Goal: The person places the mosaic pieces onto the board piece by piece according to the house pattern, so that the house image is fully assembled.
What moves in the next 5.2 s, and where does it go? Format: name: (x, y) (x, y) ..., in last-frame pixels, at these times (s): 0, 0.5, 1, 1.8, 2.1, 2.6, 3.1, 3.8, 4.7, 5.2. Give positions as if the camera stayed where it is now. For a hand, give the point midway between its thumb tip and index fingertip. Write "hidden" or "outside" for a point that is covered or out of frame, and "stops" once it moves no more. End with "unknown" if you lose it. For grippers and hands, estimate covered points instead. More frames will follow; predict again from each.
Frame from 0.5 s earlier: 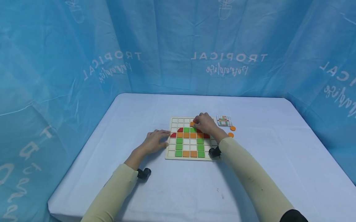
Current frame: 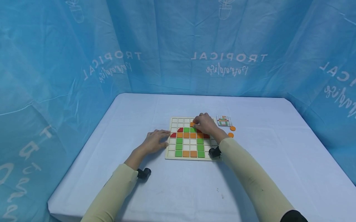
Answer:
orange round mosaic tile: (231, 135) (231, 135) (231, 135) (231, 135) (230, 135) (230, 135) (211, 122) (192, 119) stops
right hand: (189, 124) (189, 124) (207, 120) (226, 133) (226, 135) (226, 135) (206, 122) (187, 119) (187, 119) (194, 115)

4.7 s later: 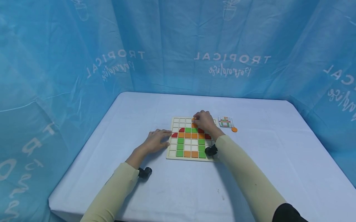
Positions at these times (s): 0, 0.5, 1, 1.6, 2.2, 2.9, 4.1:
orange round mosaic tile: (234, 129) (234, 129) (234, 130) (234, 130) (234, 129) (223, 126) (201, 120)
right hand: (189, 119) (196, 115) (224, 123) (231, 130) (231, 130) (220, 127) (197, 120)

